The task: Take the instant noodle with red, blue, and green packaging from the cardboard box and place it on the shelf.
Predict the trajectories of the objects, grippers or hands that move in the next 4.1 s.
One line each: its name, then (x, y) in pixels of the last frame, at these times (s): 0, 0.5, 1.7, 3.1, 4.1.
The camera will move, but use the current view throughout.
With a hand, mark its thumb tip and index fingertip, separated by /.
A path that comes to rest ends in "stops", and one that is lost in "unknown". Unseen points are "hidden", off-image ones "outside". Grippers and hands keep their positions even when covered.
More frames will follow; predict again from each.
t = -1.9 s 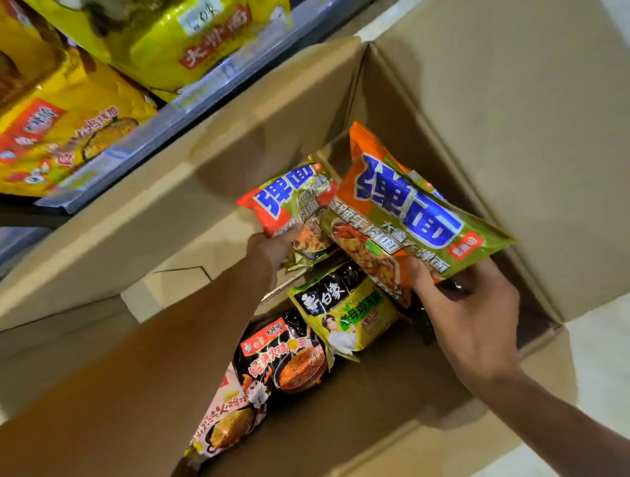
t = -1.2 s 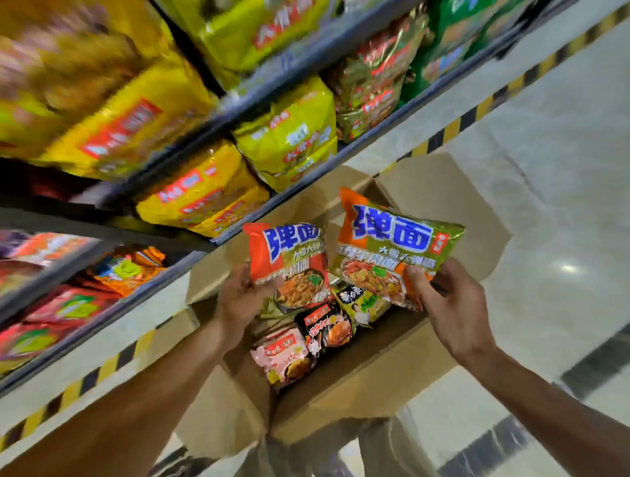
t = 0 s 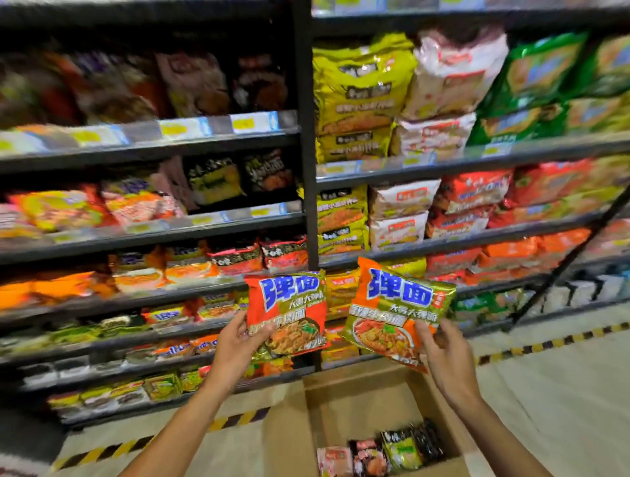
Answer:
red and green noodle packet with blue lettering: (287, 312) (103, 317) outside outside outside
orange and green noodle packet with blue lettering: (396, 314) (247, 283) (33, 144) (74, 88) (62, 90)
left hand: (275, 327)/(264, 311) (88, 339)/(82, 319) outside outside (25, 137)/(48, 126)
right hand: (422, 321)/(422, 330) (277, 291)/(281, 296) (77, 152)/(83, 155) (104, 83)/(123, 106) (99, 117)/(116, 94)

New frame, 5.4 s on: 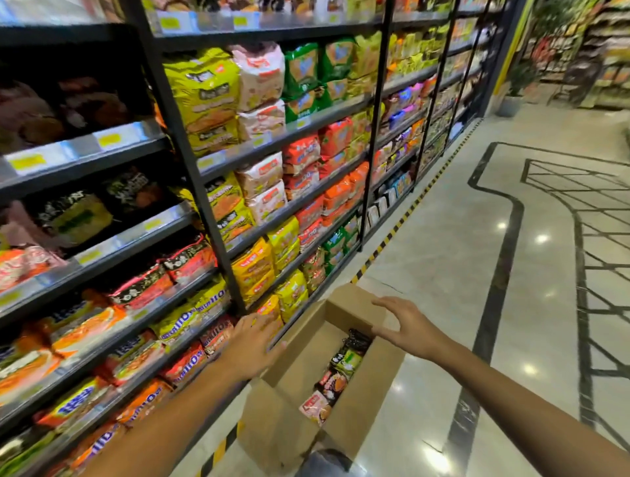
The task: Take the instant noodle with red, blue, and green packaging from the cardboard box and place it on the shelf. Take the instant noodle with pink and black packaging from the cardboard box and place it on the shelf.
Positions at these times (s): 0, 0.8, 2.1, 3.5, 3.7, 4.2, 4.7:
pink noodle packet: (316, 406) (316, 406) (316, 406) (300, 381) (301, 381) (280, 350) (259, 310)
black noodle packet with red label: (332, 384) (332, 384) (332, 384) (330, 389) (330, 386) (313, 340) (304, 283)
left hand: (288, 338)/(281, 323) (297, 348)/(293, 353) (311, 411)/(296, 398) (303, 385)/(297, 380) (302, 386)/(297, 382) (283, 353)/(277, 348) (257, 315)/(248, 307)
right hand: (371, 327)/(373, 301) (348, 315)/(346, 304) (342, 379)/(335, 373) (341, 382)/(332, 377) (335, 380)/(328, 376) (321, 340)/(318, 334) (315, 284)/(314, 276)

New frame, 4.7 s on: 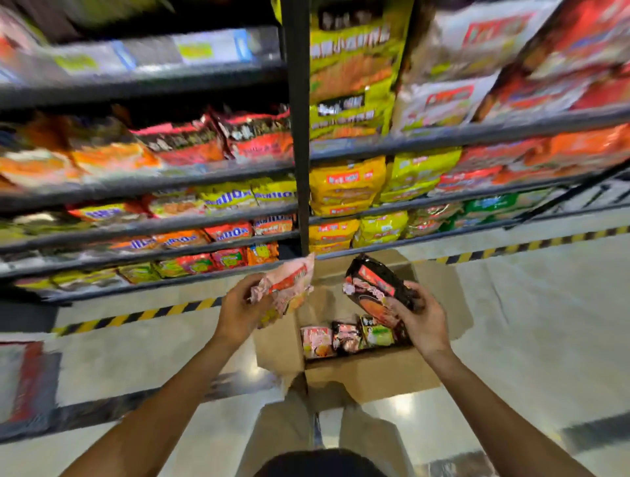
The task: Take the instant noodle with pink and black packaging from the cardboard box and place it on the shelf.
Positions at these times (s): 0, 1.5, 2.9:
pink noodle packet: (285, 288) outside hidden
black noodle packet with red label: (377, 289) (111, 193) outside
left hand: (278, 294)/(274, 277) outside unknown
right hand: (392, 305)/(401, 291) (161, 217)/(178, 153) unknown

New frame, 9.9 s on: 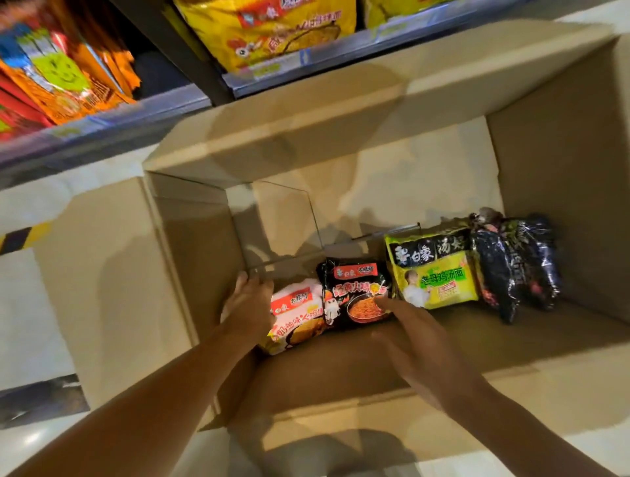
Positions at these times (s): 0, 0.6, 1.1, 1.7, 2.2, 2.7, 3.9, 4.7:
pink noodle packet: (294, 314) (268, 271) (268, 257) (176, 247) hidden hidden hidden hidden
black noodle packet with red label: (355, 292) (355, 292) (340, 298) (343, 269) hidden hidden hidden hidden
left hand: (276, 314)/(269, 282) (259, 284)/(253, 266) (258, 273)/(255, 255) (146, 274)/(135, 243) unknown
right hand: (375, 335)/(374, 298) (361, 313)/(359, 267) (365, 291)/(363, 254) (375, 276)/(376, 237) unknown

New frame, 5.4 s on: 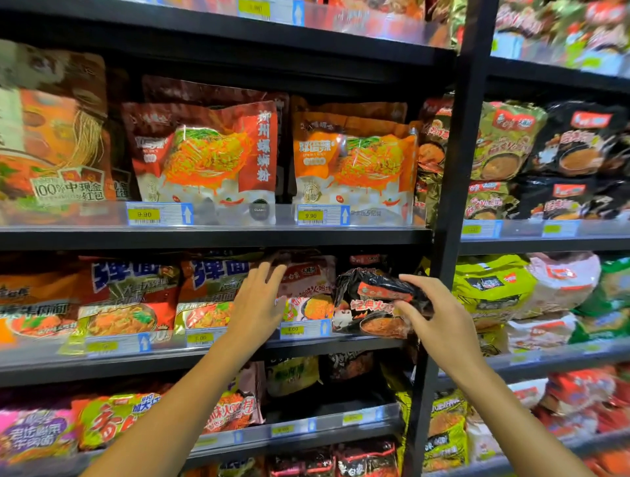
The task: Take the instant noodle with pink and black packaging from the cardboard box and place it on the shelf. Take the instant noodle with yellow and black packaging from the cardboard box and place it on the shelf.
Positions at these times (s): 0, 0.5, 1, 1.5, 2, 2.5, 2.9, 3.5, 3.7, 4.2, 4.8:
black noodle packet with red label: (379, 304) (371, 285) (362, 286) (363, 286) (363, 286) (363, 286) hidden hidden hidden hidden hidden
left hand: (284, 299)/(282, 270) (269, 361)/(270, 331) (267, 364)/(272, 337) (266, 367)/(270, 341) (324, 462)/(326, 423) outside outside outside outside outside outside
right hand: (397, 304)/(401, 277) (388, 275)/(389, 254) (366, 300)/(378, 283) (351, 333)/(357, 305) (392, 462)/(390, 415) outside outside outside outside outside outside

